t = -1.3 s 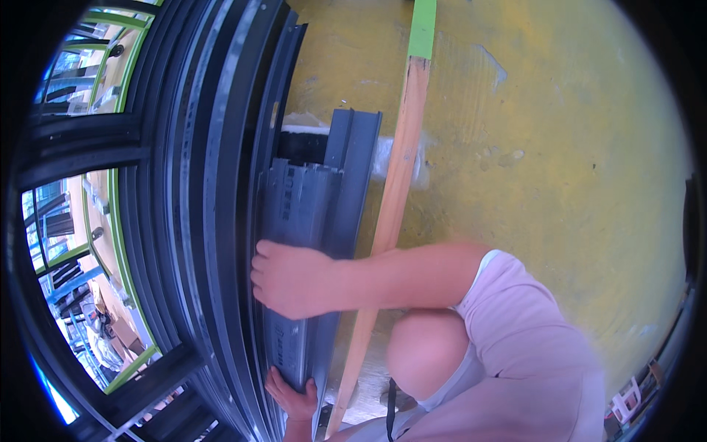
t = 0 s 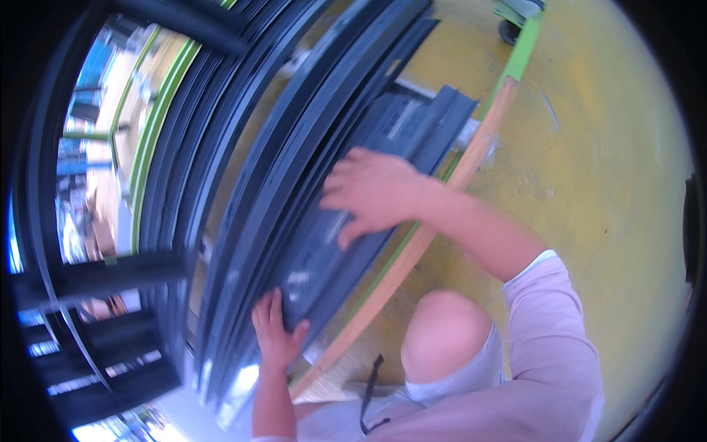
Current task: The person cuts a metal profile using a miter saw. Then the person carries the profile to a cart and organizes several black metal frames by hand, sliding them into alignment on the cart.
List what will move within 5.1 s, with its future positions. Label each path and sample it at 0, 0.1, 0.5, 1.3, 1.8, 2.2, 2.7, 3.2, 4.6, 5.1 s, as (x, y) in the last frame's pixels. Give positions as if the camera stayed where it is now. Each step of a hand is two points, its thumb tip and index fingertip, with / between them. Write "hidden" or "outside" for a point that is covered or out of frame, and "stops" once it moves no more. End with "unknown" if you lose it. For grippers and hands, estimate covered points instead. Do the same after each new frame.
wide black metal profile with printed film: (326, 238) (326, 244) (331, 261) (283, 316) (263, 306) (257, 326) (250, 332) (276, 286) (316, 296) (303, 320)
narrow dark grey metal profile: (353, 265) (353, 265) (353, 265) (353, 265) (353, 265) (353, 265) (300, 313) (324, 339) (343, 346) (313, 346)
black metal profile with blue handwriting: (254, 177) (254, 177) (254, 177) (254, 177) (254, 177) (254, 177) (254, 177) (248, 212) (266, 212) (266, 212)
left hand: (312, 320)/(276, 291) (316, 313)/(279, 286) (326, 303)/(286, 284) (309, 331)/(281, 305) (253, 349)/(242, 339) (260, 341)/(243, 336) (241, 342)/(223, 329) (229, 279)/(219, 271) (270, 379)/(257, 372) (290, 404)/(253, 377)
right hand: (350, 243)/(337, 204) (351, 230)/(338, 192) (379, 237)/(337, 196) (347, 278)/(290, 266) (353, 180)/(317, 167) (350, 252)/(319, 256) (349, 279)/(323, 271) (377, 322)/(358, 318) (392, 330)/(367, 322) (397, 260)/(354, 254)

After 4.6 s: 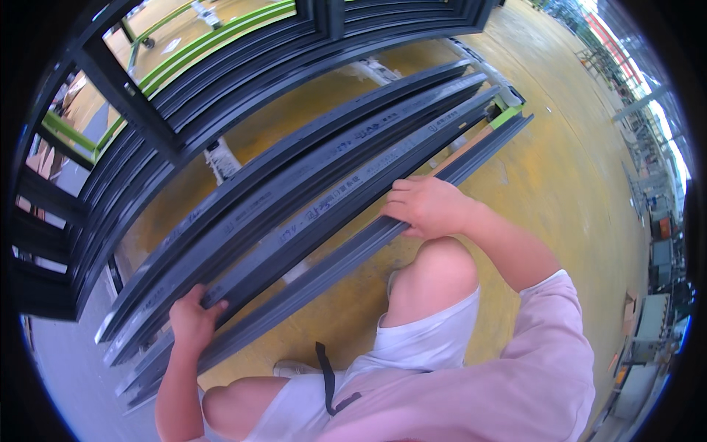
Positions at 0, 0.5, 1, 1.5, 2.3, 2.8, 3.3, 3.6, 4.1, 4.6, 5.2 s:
wide black metal profile with printed film: (315, 221) (288, 245) (256, 264) (260, 266) (253, 263) (254, 263) (252, 264) (249, 274) (279, 258) (340, 212) (330, 213)
narrow dark grey metal profile: (337, 265) (285, 266) (170, 350) (176, 350) (167, 358) (163, 365) (162, 362) (171, 348) (199, 289) (346, 218) hidden
left hand: (222, 305)/(207, 293) (238, 344)/(209, 288) (232, 320)/(207, 293) (229, 317)/(230, 303) (237, 316)/(211, 288) (239, 309)/(214, 290) (237, 310)/(212, 288) (234, 316)/(204, 307) (237, 302)/(209, 285) (216, 339)/(191, 315) (207, 329)/(173, 289)
right hand: (406, 233)/(393, 215) (405, 196)/(382, 176) (412, 165)/(404, 149) (401, 179)/(396, 164) (411, 162)/(406, 146) (399, 164)/(392, 138) (382, 184)/(375, 143) (384, 187)/(383, 146) (408, 193)/(400, 156) (393, 193)/(384, 156) (386, 190)/(359, 139)

